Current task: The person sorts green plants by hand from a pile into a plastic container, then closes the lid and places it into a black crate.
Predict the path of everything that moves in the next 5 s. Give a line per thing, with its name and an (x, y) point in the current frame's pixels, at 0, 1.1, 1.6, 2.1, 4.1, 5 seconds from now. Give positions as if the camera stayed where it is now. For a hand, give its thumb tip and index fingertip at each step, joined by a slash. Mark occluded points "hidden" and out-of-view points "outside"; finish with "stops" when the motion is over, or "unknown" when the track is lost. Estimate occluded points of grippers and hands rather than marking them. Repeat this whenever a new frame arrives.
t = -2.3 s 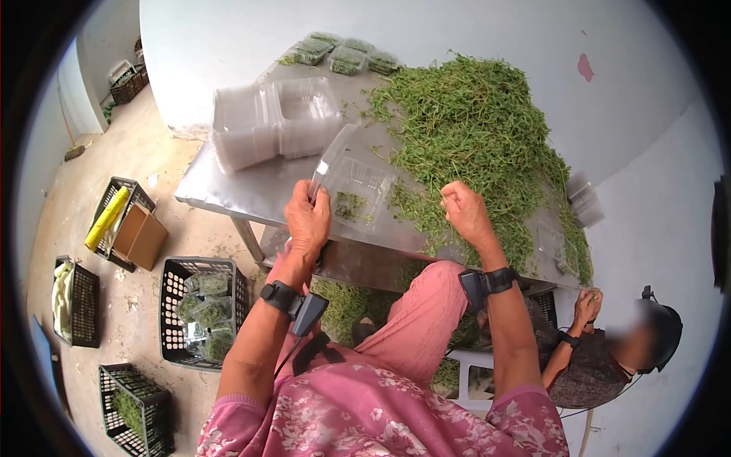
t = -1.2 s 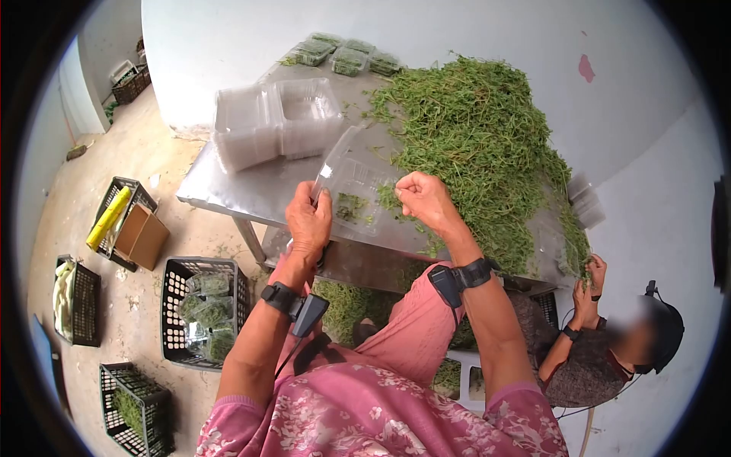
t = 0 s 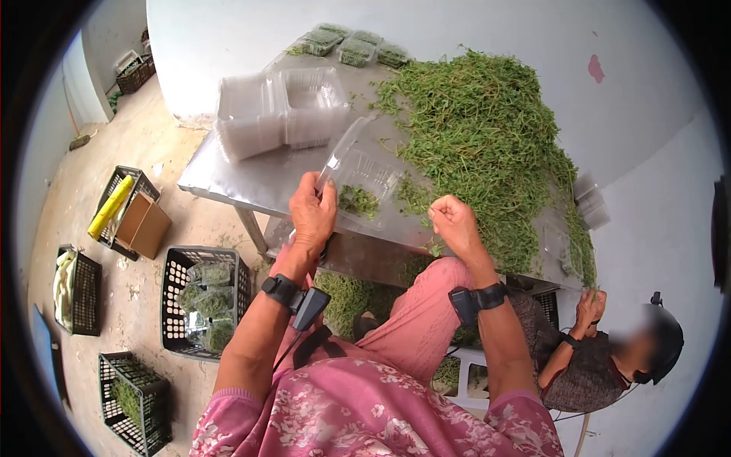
right hand: (429, 213)/(432, 215) (411, 211)/(419, 215) (417, 211)/(420, 212) (418, 211)/(421, 212) (413, 215)/(416, 215) (414, 212)/(414, 215)

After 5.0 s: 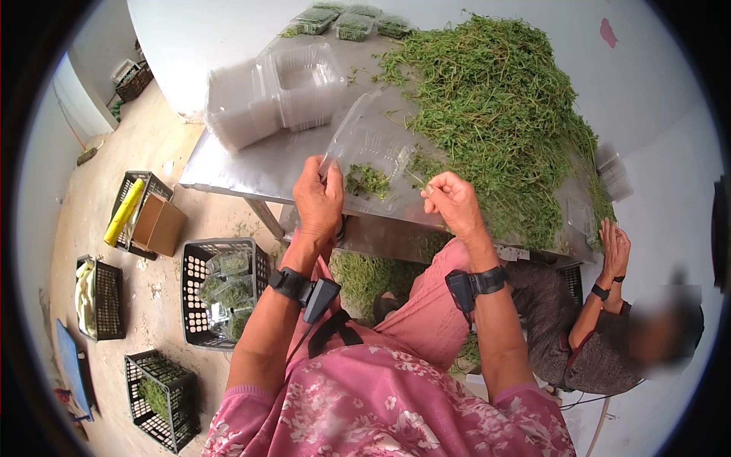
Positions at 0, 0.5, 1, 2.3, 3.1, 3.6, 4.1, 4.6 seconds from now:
right hand: (427, 188)/(426, 191) (440, 185)/(439, 190) (401, 171)/(399, 174) (480, 177)/(487, 179) (474, 178)/(479, 174) (470, 180)/(474, 171) (470, 184)/(475, 179) (471, 186)/(475, 181)

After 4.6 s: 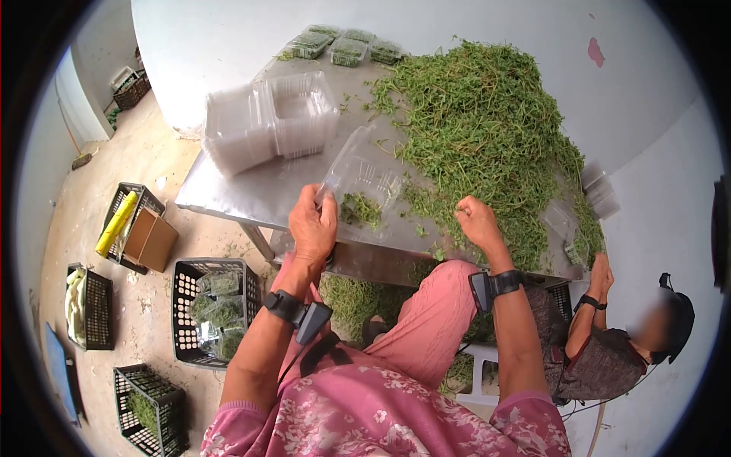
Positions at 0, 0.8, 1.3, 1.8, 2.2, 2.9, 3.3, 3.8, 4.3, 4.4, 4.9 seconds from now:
right hand: (457, 213)/(462, 209) (456, 213)/(461, 207) (456, 214)/(460, 210) (456, 214)/(460, 210) (456, 207)/(460, 207) (451, 205)/(450, 188) (452, 204)/(448, 195) (438, 207)/(436, 194) (442, 208)/(438, 192) (440, 209)/(437, 197) (430, 210)/(428, 201)

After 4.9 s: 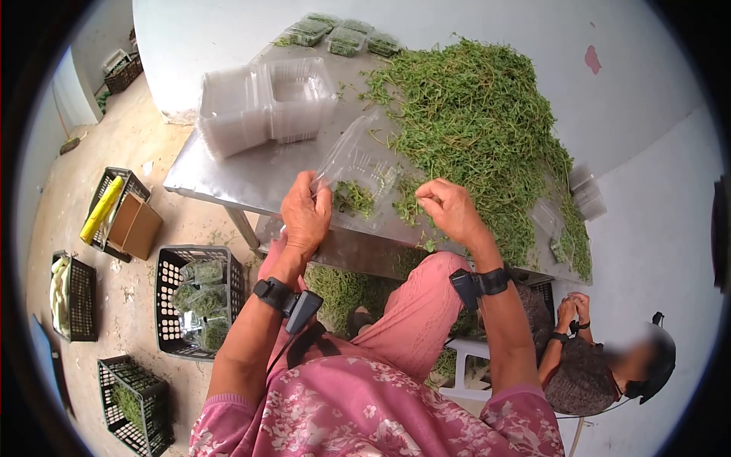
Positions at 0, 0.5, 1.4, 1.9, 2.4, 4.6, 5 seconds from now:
handful of green sprigs: hidden hidden (441, 177) (424, 176) (414, 185) (354, 180) (354, 184)
right hand: (423, 201)/(422, 192) (429, 210)/(414, 193) (433, 183)/(440, 182) (419, 174)/(425, 175) (411, 185)/(418, 187) (365, 172)/(361, 166) (368, 161)/(367, 155)

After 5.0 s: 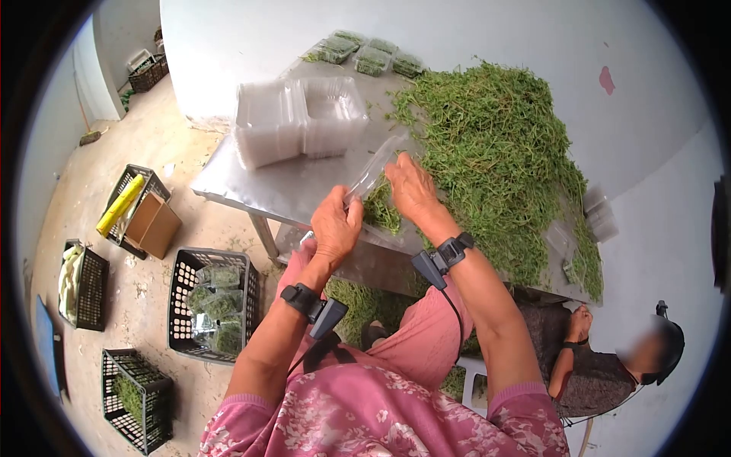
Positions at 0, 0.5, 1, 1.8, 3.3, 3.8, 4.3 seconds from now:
right hand: (395, 180)/(394, 174) (399, 199)/(404, 200) (400, 200)/(400, 198) (397, 193)/(397, 195) (400, 189)/(402, 187) (399, 193)/(400, 188) (465, 188)/(474, 181)

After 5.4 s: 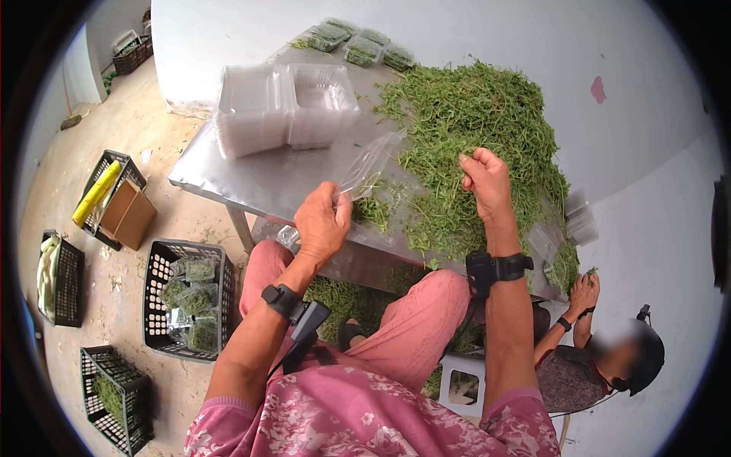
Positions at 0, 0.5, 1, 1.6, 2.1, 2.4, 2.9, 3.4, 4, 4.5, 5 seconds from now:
right hand: (459, 156)/(465, 162) (404, 174)/(406, 171) (390, 213)/(386, 202) (393, 184)/(390, 172) (401, 176)/(402, 172) (393, 206)/(398, 197) (400, 191)/(397, 192) (382, 205)/(374, 203) (384, 198)/(386, 193) (387, 204)/(387, 200) (384, 203)/(384, 202)

